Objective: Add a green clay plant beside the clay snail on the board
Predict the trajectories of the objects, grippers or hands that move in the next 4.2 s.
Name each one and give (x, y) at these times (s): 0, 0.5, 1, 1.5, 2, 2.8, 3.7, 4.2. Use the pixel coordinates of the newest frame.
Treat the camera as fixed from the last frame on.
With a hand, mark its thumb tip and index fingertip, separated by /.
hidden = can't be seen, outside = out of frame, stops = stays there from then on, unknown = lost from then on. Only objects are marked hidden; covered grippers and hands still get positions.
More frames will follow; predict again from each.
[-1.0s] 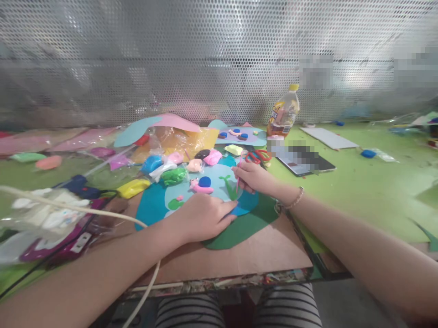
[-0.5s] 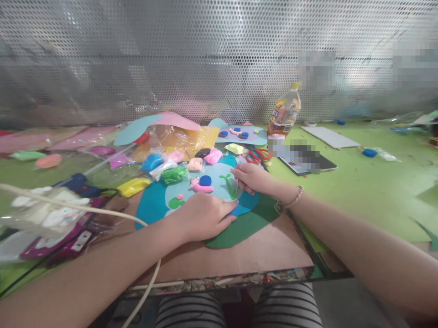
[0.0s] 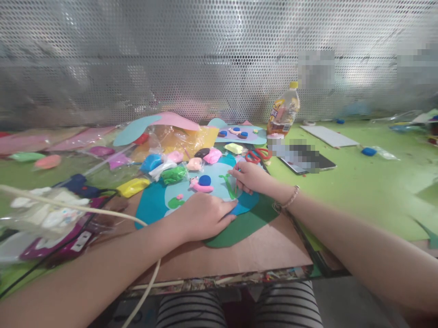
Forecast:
pink clay sculpting tool: (237, 179) (238, 175) (243, 166) (240, 172) (239, 174) (242, 170) stops
right hand: (229, 173)/(236, 178) (232, 170)/(239, 176) (237, 161)/(242, 172) (233, 165)/(240, 175) (234, 168)/(239, 177) (237, 163)/(243, 173) (241, 161)/(244, 172) (240, 160)/(245, 171)

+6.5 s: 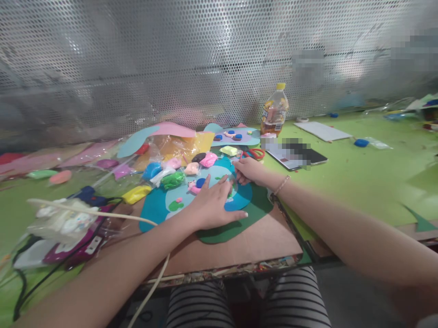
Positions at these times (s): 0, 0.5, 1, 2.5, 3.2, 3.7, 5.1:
pink clay sculpting tool: (237, 168) (235, 166) hidden (240, 169) (242, 171) (240, 171) (240, 180)
left hand: (247, 215)/(235, 188) (241, 211)/(229, 195) (235, 221)/(230, 201) (240, 216)/(232, 195) (239, 217)/(233, 193) (238, 217)/(233, 192) (237, 221)/(233, 198)

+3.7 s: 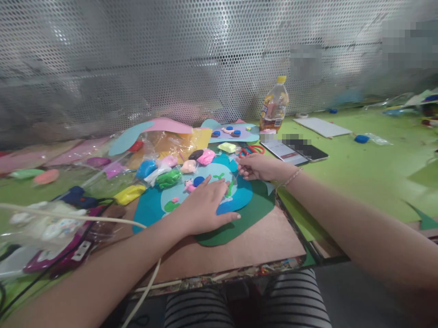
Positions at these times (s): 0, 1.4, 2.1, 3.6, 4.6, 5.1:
pink clay sculpting tool: (239, 169) (239, 179) (239, 181) (236, 180) (230, 161) (228, 156)
left hand: (238, 218)/(232, 191) (236, 221)/(232, 197) (235, 221)/(231, 196) (236, 222)/(232, 197) (179, 170)/(175, 161) (182, 181)/(176, 176)
right hand: (235, 162)/(239, 168) (249, 181)/(256, 187) (247, 183)/(256, 190) (245, 183)/(249, 188) (239, 167)/(238, 171) (234, 161)/(233, 166)

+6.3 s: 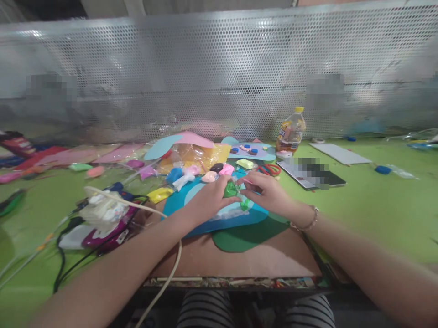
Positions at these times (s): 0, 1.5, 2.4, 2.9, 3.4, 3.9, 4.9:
pink clay sculpting tool: (250, 186) (247, 191) (246, 182) (239, 188) (242, 188) (241, 195) (246, 190)
left hand: (239, 199)/(231, 184) (239, 202)/(232, 188) (240, 199)/(229, 189) (241, 202)/(233, 192) (241, 202)/(232, 191) (243, 203)/(233, 193) (242, 203)/(232, 189)
right hand: (242, 190)/(237, 186) (240, 194)/(240, 200) (242, 190)/(241, 192) (242, 195)/(244, 197) (241, 193)/(243, 197) (243, 196)/(243, 196) (241, 196)/(245, 199)

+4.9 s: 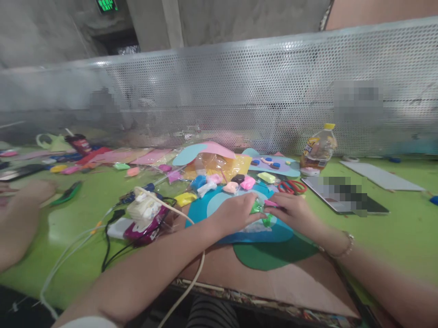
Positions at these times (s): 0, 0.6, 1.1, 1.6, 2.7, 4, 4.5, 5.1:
pink clay sculpting tool: (271, 204) (285, 181) (278, 187) (267, 203) (281, 214) (285, 184) (285, 182) (281, 183)
green clay in a plastic bag: (257, 207) (241, 187) (235, 188) (228, 189) stops
left hand: (265, 217)/(255, 201) (243, 193)/(240, 184) (251, 201)/(254, 188) (270, 206)/(270, 210) (269, 205)/(267, 213) (264, 202)/(260, 210) (264, 205)/(258, 208) (261, 205)/(262, 207)
right hand: (265, 209)/(269, 213) (273, 190)/(277, 194) (271, 196)/(266, 192) (268, 208)/(253, 193) (272, 209)/(266, 208) (275, 191)/(267, 189) (272, 188)/(272, 193) (270, 194)/(270, 196)

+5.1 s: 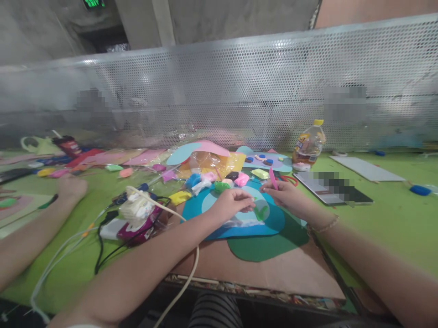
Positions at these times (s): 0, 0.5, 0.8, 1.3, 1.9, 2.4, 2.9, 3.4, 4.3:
pink clay sculpting tool: (272, 179) (274, 180) (276, 179) (273, 179) (273, 179) (272, 181) (271, 180) (270, 195) (270, 193)
green clay in a plastic bag: (221, 188) (221, 188) (221, 188) (221, 188) (221, 188) (227, 187) (231, 182) (256, 190) (257, 202)
left hand: (254, 200)/(255, 202) (259, 203)/(247, 210) (250, 196)/(251, 203) (247, 197)/(249, 196) (250, 194)/(248, 199) (225, 189)/(224, 189) (230, 189)/(226, 190) (256, 198)/(243, 197) (257, 194)/(246, 193)

